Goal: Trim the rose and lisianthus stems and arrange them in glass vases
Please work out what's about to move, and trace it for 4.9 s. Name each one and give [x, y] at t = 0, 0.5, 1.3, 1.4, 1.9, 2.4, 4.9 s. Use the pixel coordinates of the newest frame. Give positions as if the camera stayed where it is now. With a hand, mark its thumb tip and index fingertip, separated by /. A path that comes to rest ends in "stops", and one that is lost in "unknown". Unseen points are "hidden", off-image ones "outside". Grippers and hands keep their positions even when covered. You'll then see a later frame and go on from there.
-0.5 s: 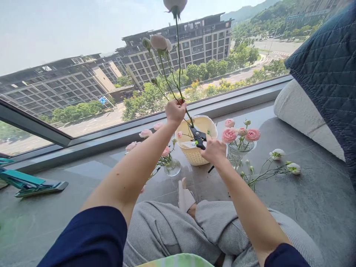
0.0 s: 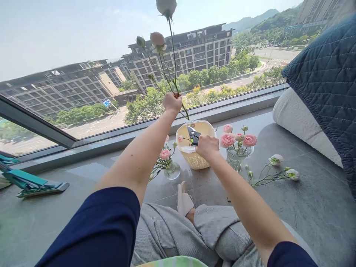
pink rose spray: [168, 67] [169, 84] [175, 117] [178, 119] [190, 130] [192, 133] [220, 171]
black pruning shears: [195, 136] [197, 184] [196, 189] stops
left hand: [181, 97]/[179, 95] [180, 117]/[181, 115] [183, 147]/[185, 142] [183, 149]/[186, 144] [191, 158]/[193, 153] [192, 160]/[194, 155] [187, 184]/[187, 174]
right hand: [198, 146]/[200, 143] [200, 197]/[199, 186] [198, 198]/[195, 192] [189, 185]/[188, 182] [196, 154]/[196, 145] [194, 156]/[193, 157] unknown

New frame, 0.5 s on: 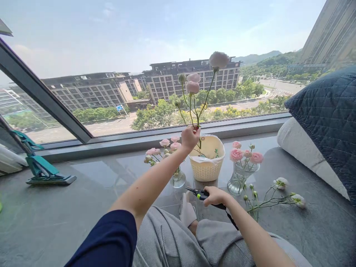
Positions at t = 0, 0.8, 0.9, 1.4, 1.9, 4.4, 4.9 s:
pink rose spray: [196, 104] [196, 129] [198, 131] [210, 140] [210, 143] [231, 179] [225, 173]
left hand: [199, 129]/[199, 128] [199, 155]/[201, 151] [198, 157]/[202, 152] [205, 166]/[207, 161] [205, 167]/[208, 163] [199, 189]/[201, 179] [178, 203]/[178, 193]
right hand: [206, 207]/[206, 197] [204, 208]/[201, 201] [200, 191]/[198, 189] [216, 159]/[216, 152] [212, 162]/[211, 163] unknown

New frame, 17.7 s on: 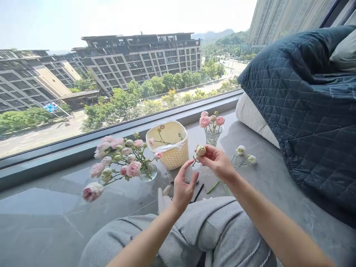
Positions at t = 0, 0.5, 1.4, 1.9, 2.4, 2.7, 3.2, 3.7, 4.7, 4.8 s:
rose spray with pale buds: [221, 172] [221, 172] [221, 172] [221, 172] [225, 170] [231, 150] [170, 147] [178, 158] [139, 131] [137, 133]
small single rosebud stem: [198, 154] [162, 190] hidden hidden hidden hidden hidden hidden hidden hidden
left hand: [196, 173]/[192, 161] [170, 192]/[170, 190] [189, 170]/[194, 166] [200, 186]/[204, 186] [201, 186]/[205, 187] [201, 182]/[205, 182] [162, 177]/[170, 162] [167, 182]/[174, 171] [153, 149]/[151, 149] [151, 151]/[150, 151]
right hand: [196, 158]/[195, 153] [158, 187]/[161, 178] [214, 149]/[213, 145] [226, 181]/[228, 181] [231, 186]/[235, 194] [231, 169]/[230, 172] [169, 177]/[171, 182] [171, 184]/[176, 188] [184, 186]/[182, 182] [183, 190]/[183, 179]

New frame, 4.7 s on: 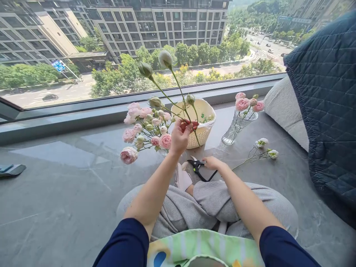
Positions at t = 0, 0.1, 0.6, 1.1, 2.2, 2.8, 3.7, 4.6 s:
black pruning shears: [197, 166] [197, 166] [198, 167] [210, 160] [201, 117] [207, 155] [196, 169] [196, 169]
rose spray with pale buds: [177, 100] [174, 103] [173, 101] [156, 65] [165, 63] [154, 59] [207, 147] [191, 160]
left hand: [194, 123]/[189, 123] [192, 125]/[187, 125] [191, 125]/[187, 125] [185, 92]/[179, 94] [183, 85]/[180, 82] [181, 85]/[177, 85] [192, 162]/[193, 161] [154, 155]/[158, 145]
right hand: [203, 165]/[200, 161] [201, 169]/[201, 159] [201, 181]/[202, 161] [223, 166]/[212, 152] [205, 130]/[206, 118] [214, 161]/[207, 153] [198, 164]/[193, 153] [171, 160]/[173, 158]

